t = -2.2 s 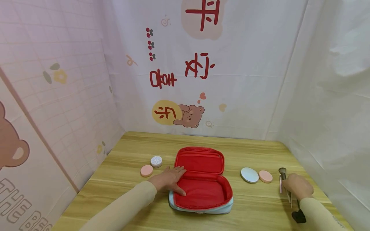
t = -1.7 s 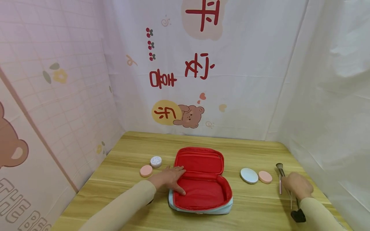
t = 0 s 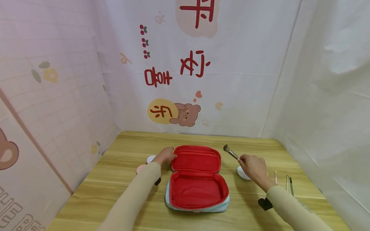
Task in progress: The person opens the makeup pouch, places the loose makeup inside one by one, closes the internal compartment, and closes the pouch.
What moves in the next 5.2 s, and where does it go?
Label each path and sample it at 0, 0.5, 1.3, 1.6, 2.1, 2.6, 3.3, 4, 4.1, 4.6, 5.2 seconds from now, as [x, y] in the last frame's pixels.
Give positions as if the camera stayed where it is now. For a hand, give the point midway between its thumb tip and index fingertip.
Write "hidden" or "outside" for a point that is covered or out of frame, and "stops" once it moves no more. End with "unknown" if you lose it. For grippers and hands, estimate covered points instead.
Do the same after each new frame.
large fluffy makeup brush: [238, 158] [234, 159] [224, 154] [221, 152] [214, 150] [212, 152] [208, 157] [207, 156] [207, 156] [214, 155] [212, 158]
left hand: [176, 152] [175, 149] [181, 145] [180, 144] [179, 146] [178, 147] stops
right hand: [240, 161] [236, 161] [227, 157] [223, 153] [217, 152] [216, 154] [213, 157] [213, 156] [213, 156] [218, 155] [219, 161]

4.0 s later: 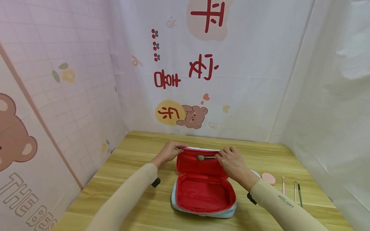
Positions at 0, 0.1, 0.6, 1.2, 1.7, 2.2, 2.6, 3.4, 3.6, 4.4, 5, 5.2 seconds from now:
light blue makeup pouch with red lining: [204, 182] [203, 182] [203, 182] [204, 183] [203, 183] [198, 174] stops
large fluffy makeup brush: [214, 157] [214, 157] [221, 156] [219, 160] [219, 157] [221, 154] [218, 154] [216, 154] [214, 154] [210, 155] [208, 155] [206, 155]
right hand: [220, 158] [220, 157] [225, 157] [226, 163] [225, 160] [226, 156] [225, 157] [221, 154] [218, 154] [215, 157] [213, 157] [212, 157]

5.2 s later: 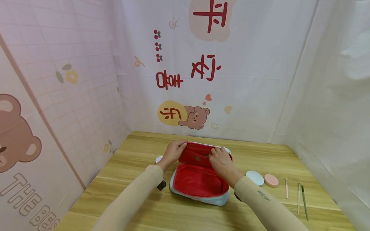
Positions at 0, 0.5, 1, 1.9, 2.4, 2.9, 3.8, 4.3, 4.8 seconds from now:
large fluffy makeup brush: [209, 156] [203, 159] [208, 160] [206, 164] stops
right hand: [214, 158] [207, 161] [217, 161] [211, 162] [217, 161] [232, 164] [284, 172] [309, 190] [308, 203]

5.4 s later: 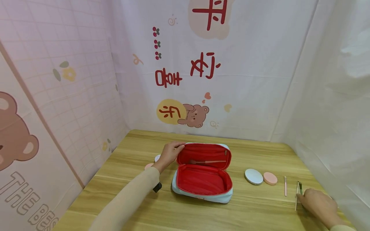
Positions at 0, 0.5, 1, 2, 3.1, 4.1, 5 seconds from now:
thin green makeup brush: [302, 194] [304, 193] [305, 193] [272, 164] [237, 157] [216, 151] [204, 152]

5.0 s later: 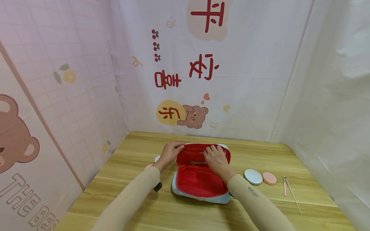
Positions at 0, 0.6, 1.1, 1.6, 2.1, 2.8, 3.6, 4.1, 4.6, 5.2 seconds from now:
thin white makeup brush: [293, 195] [293, 195] [293, 195] [293, 195] [293, 195] [293, 195] [291, 191] [293, 191] [292, 187] [279, 171]
right hand: [207, 156] [211, 158] [225, 156] [240, 156] [265, 163] [293, 182] [294, 198] [299, 200] [300, 196] [287, 177]

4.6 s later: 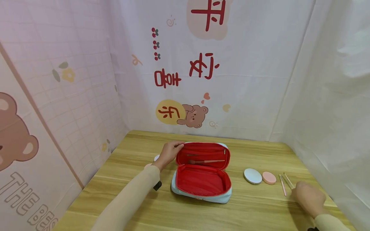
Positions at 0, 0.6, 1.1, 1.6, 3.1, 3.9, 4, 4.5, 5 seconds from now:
thin white makeup brush: [293, 187] [281, 171] [264, 162] [246, 159] [218, 151] [209, 152] [209, 152] [206, 153] [203, 153]
right hand: [299, 196] [287, 177] [269, 166] [252, 161] [225, 151] [216, 153] [215, 153] [211, 155] [207, 159]

